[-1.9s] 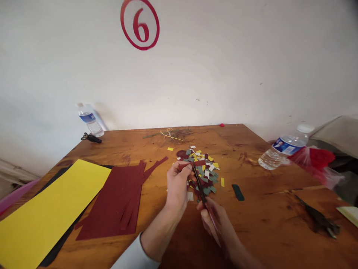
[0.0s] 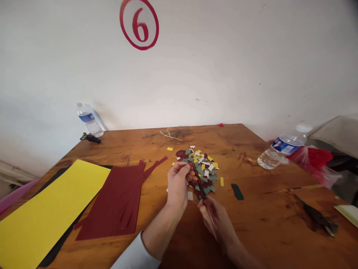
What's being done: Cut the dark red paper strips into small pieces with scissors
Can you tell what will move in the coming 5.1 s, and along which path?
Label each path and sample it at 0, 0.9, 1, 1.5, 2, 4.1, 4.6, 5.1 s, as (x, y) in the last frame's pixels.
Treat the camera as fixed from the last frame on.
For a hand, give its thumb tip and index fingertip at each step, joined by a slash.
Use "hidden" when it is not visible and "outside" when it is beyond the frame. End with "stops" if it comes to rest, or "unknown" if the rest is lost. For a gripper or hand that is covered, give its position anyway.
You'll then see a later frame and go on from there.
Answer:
dark scissors: (202, 193) (201, 192) (201, 192) (199, 191) (195, 193) (201, 190) (202, 191) (204, 193)
short dark red paper strip: (186, 165) (190, 179) hidden hidden hidden hidden hidden hidden
long dark red paper strip: (152, 168) (152, 168) (152, 168) (141, 179) (133, 198) (157, 173) (162, 169) (168, 168)
left hand: (194, 166)/(189, 168) (195, 178)/(196, 184) (170, 177)/(174, 178) (138, 181)/(139, 180) (150, 171)/(153, 171) (184, 156)/(182, 161) (186, 157)/(183, 161) (193, 162)/(188, 164)
right hand: (194, 202)/(204, 213) (194, 204)/(202, 210) (193, 207)/(200, 210) (193, 205)/(201, 211) (190, 208)/(201, 215) (195, 213)/(196, 207) (197, 210)/(197, 208) (196, 205)/(201, 209)

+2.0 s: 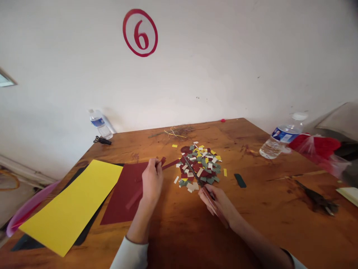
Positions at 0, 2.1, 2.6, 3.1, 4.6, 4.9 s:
dark scissors: (199, 182) (205, 180) (207, 181) stops
long dark red paper strip: (145, 186) (165, 162) (169, 158) (174, 156) stops
left hand: (158, 165)/(161, 165) (188, 149)/(186, 153) (189, 149)/(187, 153) (195, 153)/(191, 155) stops
right hand: (196, 195)/(206, 201) (201, 200)/(202, 195) (202, 197)/(203, 196) (202, 192)/(206, 196) (201, 191)/(202, 198) (200, 194)/(203, 199)

